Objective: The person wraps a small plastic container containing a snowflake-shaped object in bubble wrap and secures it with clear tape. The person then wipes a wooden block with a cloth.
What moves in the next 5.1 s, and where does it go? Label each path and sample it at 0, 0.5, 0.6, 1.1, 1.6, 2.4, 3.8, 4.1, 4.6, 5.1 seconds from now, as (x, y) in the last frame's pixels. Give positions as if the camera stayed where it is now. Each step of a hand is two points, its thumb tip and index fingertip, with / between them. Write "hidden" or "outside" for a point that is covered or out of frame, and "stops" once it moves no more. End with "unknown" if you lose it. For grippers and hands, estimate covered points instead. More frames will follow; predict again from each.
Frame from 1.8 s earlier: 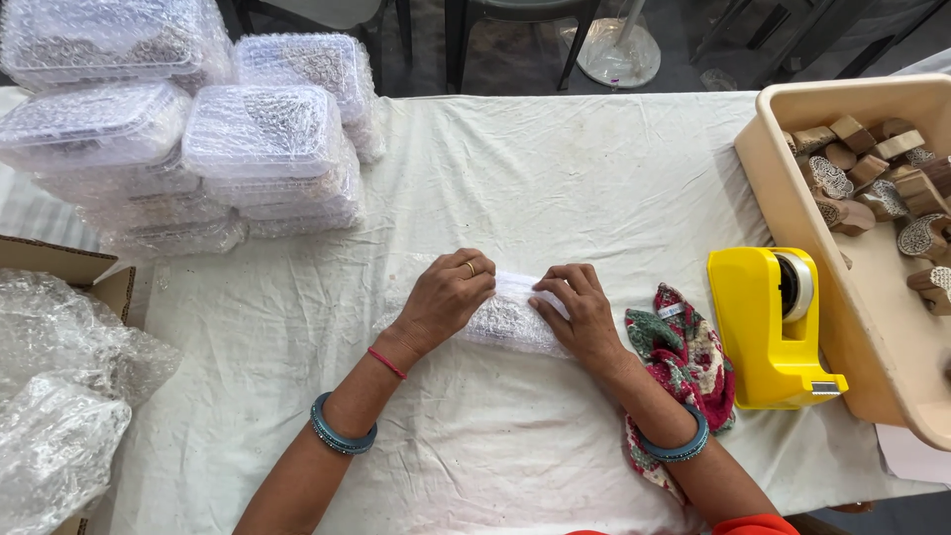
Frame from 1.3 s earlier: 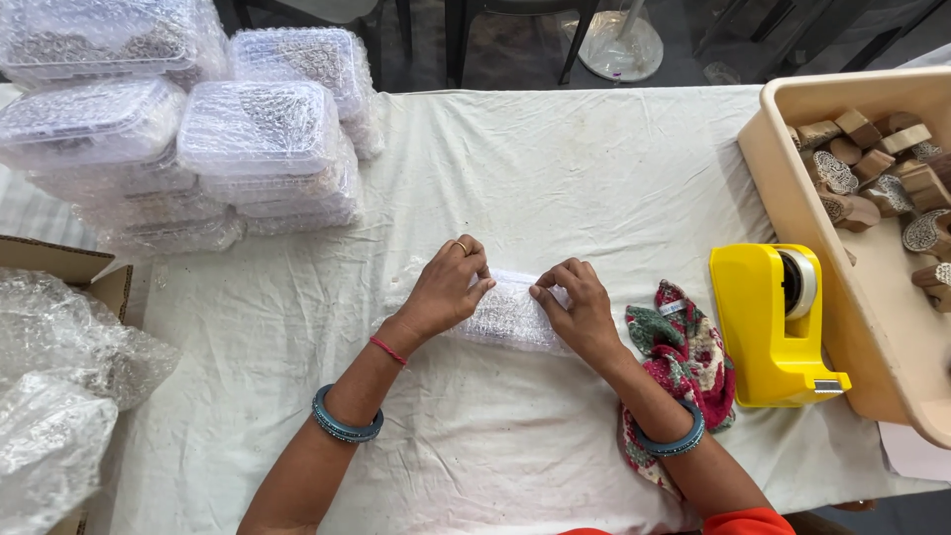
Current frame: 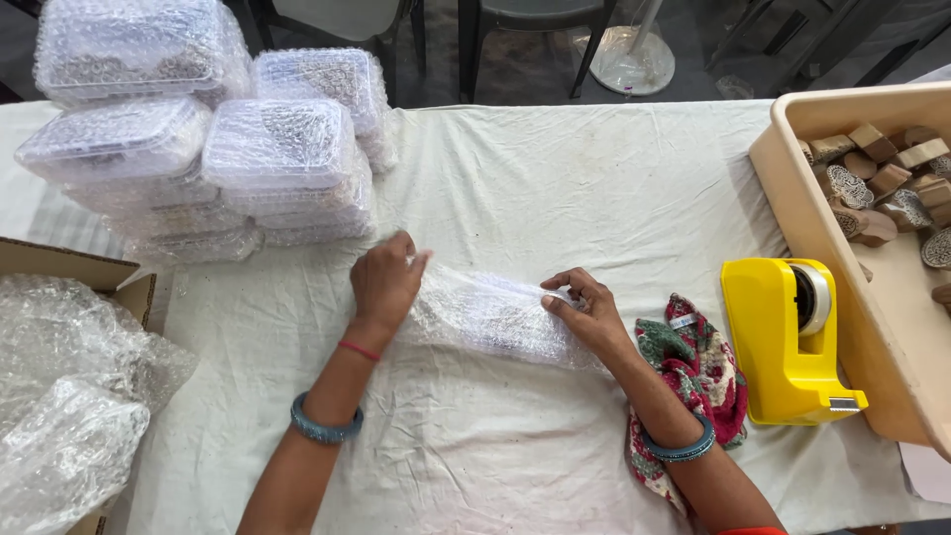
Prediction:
small plastic container in bubble wrap: (499, 317) (519, 317) (520, 320) (517, 317) (524, 319) (511, 320) stops
piece of clear tape: hidden hidden hidden hidden hidden hidden (825, 350) (835, 334) (844, 409) (845, 399)
left hand: (427, 255)/(409, 254) (506, 310)/(497, 292) (501, 307)/(494, 293) (496, 289)/(496, 264) (490, 291)/(509, 288) (490, 296)/(508, 300) (508, 303)/(499, 300) stops
right hand: (545, 301)/(546, 289) (545, 299)/(547, 289) (545, 300)/(547, 289) (547, 301)/(549, 292) (581, 306)/(581, 304) (540, 351)/(546, 301) (836, 363)/(833, 361) (849, 361)/(849, 362) (851, 419)/(840, 423) (841, 410)/(839, 420)

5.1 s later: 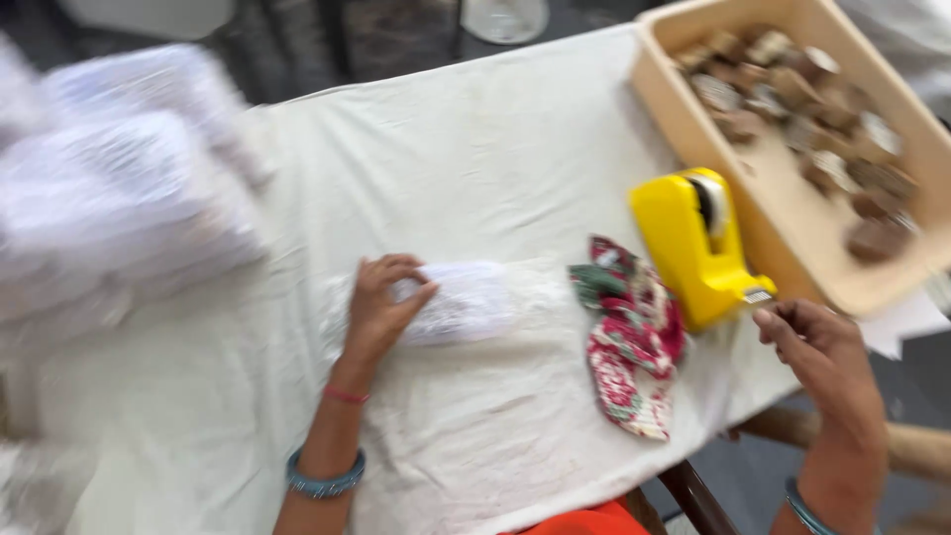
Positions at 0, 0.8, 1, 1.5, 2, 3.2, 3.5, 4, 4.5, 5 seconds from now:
piece of clear tape: (759, 308) (442, 288) (441, 288) (454, 286) hidden hidden hidden hidden hidden hidden
left hand: (435, 288)/(423, 288) (438, 294)/(426, 296) (439, 294)/(428, 297) (443, 294)/(431, 295) (442, 291)/(430, 291) (506, 319)/(508, 285) stops
right hand: (758, 318)/(758, 328) (451, 292)/(467, 280) (449, 294)/(465, 279) (463, 294)/(486, 255) (495, 251)/(490, 239) (521, 294)/(527, 244) (520, 294)/(521, 275) (527, 310)/(516, 281) (522, 334)/(518, 314) (513, 316)/(538, 269)

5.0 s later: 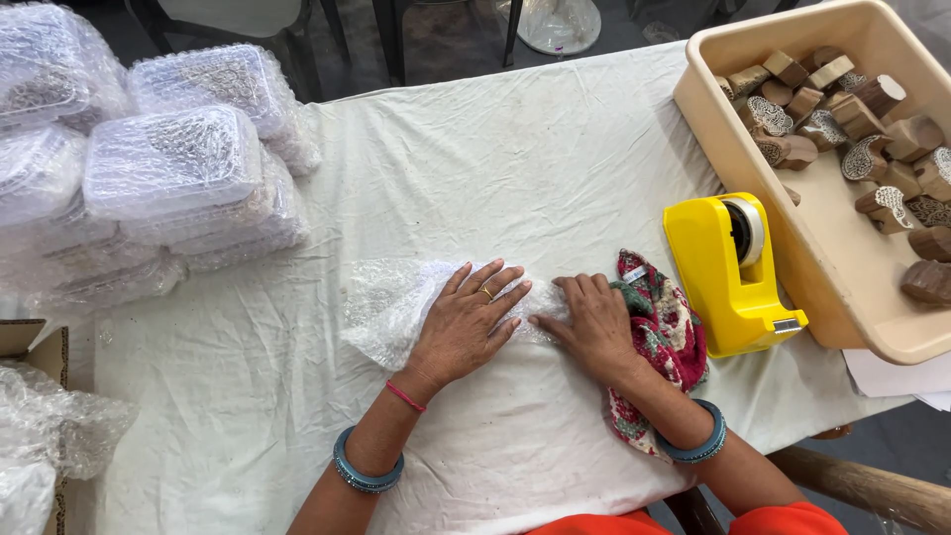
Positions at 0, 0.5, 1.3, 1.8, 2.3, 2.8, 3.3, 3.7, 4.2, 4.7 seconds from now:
small plastic container in bubble wrap: (473, 305) (467, 299) (463, 302) (461, 303) (461, 299) (458, 303) (450, 307) (445, 307) (449, 302) (451, 302)
left hand: (520, 323)/(528, 283) (519, 321)/(528, 285) (505, 306)/(520, 270) (498, 297)/(501, 270) (494, 308)/(504, 254) (490, 345)/(491, 302) (481, 348)/(478, 302) (413, 306)/(397, 273) (503, 365)/(500, 315) (523, 362)/(496, 304)
right hand: (532, 321)/(561, 276) (540, 295)/(549, 277) (521, 301)/(516, 276) (507, 331)/(504, 271) (499, 302)/(496, 276) (512, 308)/(494, 267) (491, 314)/(477, 293) (493, 314)/(481, 300) (506, 309)/(476, 267) (494, 299)/(476, 278)

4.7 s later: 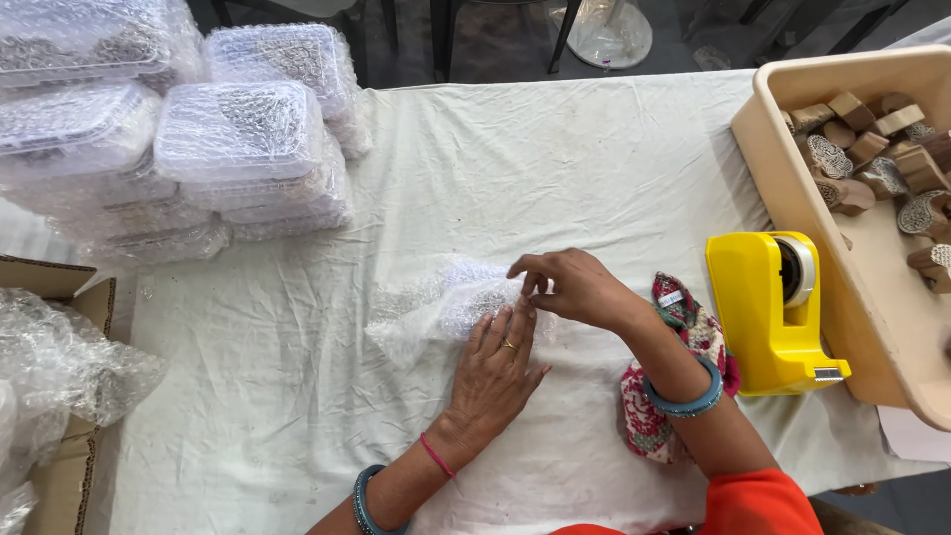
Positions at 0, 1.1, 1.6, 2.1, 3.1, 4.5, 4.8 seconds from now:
piece of clear tape: hidden hidden hidden (814, 334) (827, 378) (506, 290) (505, 292)
left hand: (548, 367)/(530, 306) (550, 362)/(531, 306) (538, 368)/(530, 309) (526, 357)/(526, 314) stops
right hand: (528, 301)/(512, 278) (543, 285)/(540, 273) (815, 321)/(817, 313) (819, 345)/(812, 348) (831, 385)/(825, 395) (505, 289)/(523, 289) (507, 290)/(526, 290)

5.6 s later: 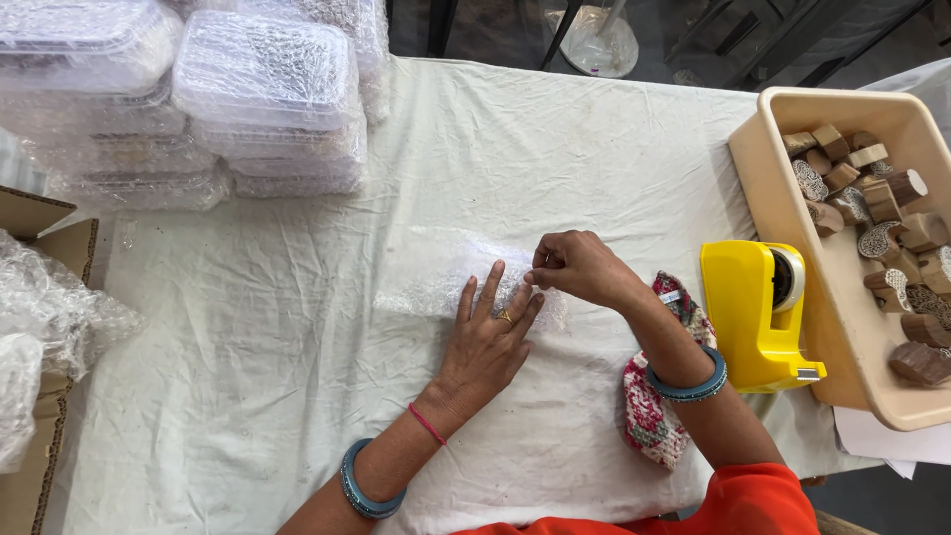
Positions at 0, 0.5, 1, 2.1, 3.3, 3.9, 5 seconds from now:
small plastic container in bubble wrap: (493, 278) (497, 280) (493, 274) (493, 275) (500, 279) (512, 287) (483, 272)
piece of clear tape: (526, 278) (502, 230) (530, 275) (517, 275) hidden hidden hidden
left hand: (529, 344)/(540, 293) (536, 356)/(539, 295) (536, 353)/(540, 293) (534, 353)/(539, 289) (533, 355)/(540, 296) (519, 332)/(514, 282) (439, 257)/(450, 220)
right hand: (529, 277)/(541, 273) (509, 232)/(520, 233) (534, 274)/(542, 278) (521, 275)/(537, 275) (556, 286)/(581, 290) (552, 306)/(544, 290) (461, 262)/(472, 223)

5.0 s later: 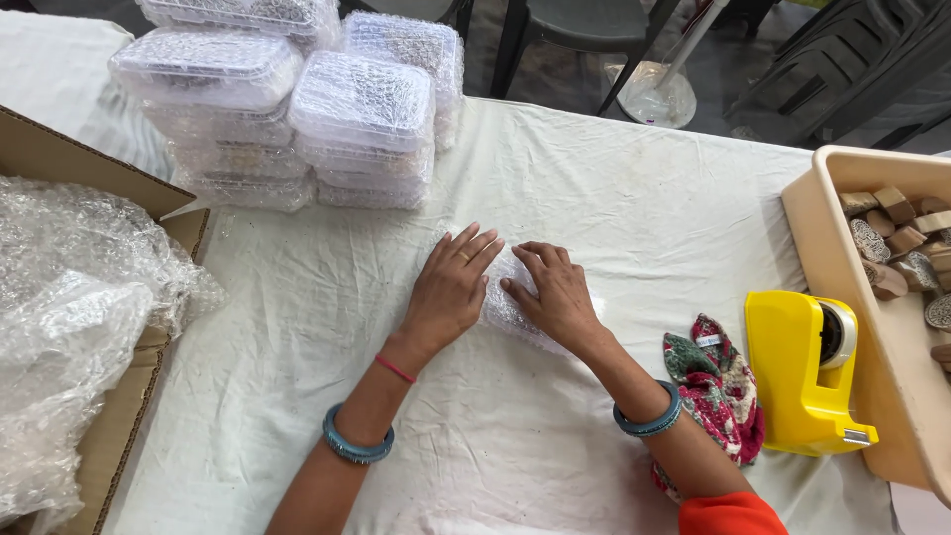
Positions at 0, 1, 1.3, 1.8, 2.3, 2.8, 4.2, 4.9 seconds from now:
left hand: (484, 276)/(497, 243) (443, 264)/(428, 236) (462, 325)/(469, 300) (477, 295)/(474, 291) (456, 269)/(439, 238) (457, 264)/(450, 258) (456, 279)/(449, 272) (466, 293)/(455, 277)
right hand: (503, 283)/(517, 249) (491, 275)/(493, 257) (493, 273)/(494, 254) (482, 297)/(493, 237) (479, 297)/(489, 280) (479, 300)/(486, 289) (480, 291)/(483, 277) (476, 307)/(486, 301)

